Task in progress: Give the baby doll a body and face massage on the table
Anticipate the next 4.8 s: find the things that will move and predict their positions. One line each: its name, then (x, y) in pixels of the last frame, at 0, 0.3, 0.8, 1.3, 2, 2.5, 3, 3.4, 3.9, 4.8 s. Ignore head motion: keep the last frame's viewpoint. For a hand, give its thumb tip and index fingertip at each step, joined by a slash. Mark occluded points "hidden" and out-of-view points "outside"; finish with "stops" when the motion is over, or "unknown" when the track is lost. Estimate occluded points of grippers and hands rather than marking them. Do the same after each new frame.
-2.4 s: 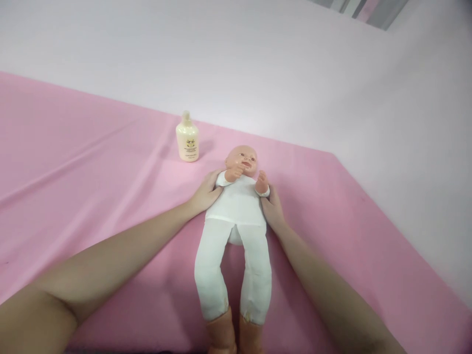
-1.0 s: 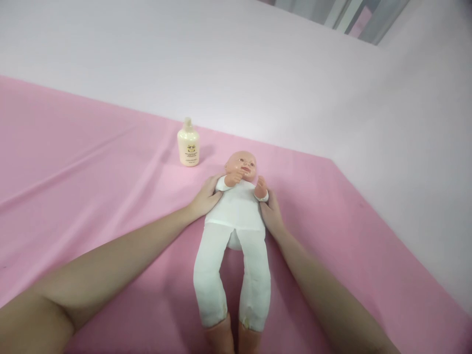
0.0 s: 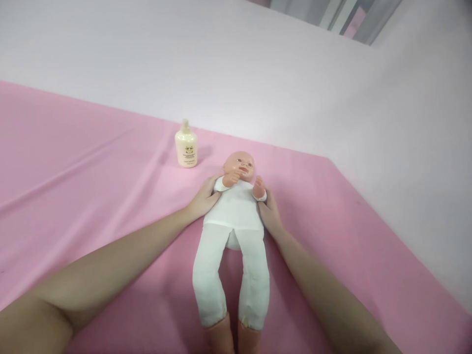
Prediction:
left hand: (220, 191)/(226, 176) (220, 192)/(225, 175) (220, 191)/(225, 176) (220, 191)/(225, 176) (220, 192)/(226, 176) (220, 192)/(225, 176) (220, 191)/(230, 180) (218, 185)/(220, 173) (211, 180)/(203, 168) (214, 182)/(208, 171)
right hand: (259, 200)/(259, 187) (259, 200)/(258, 187) (259, 201)/(259, 187) (259, 200)/(259, 187) (260, 200)/(258, 188) (260, 200)/(259, 187) (260, 201)/(255, 188) (262, 199)/(262, 187) (269, 196)/(275, 184) (265, 197)/(265, 188)

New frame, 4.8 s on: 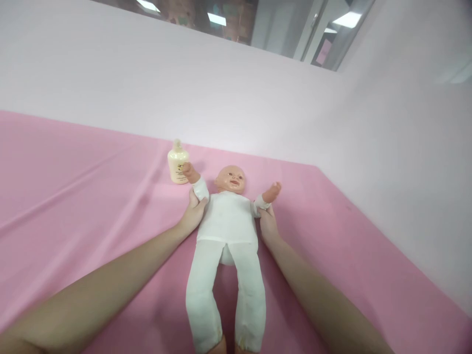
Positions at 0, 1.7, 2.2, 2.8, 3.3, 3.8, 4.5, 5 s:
left hand: (207, 197)/(201, 186) (211, 204)/(213, 189) stops

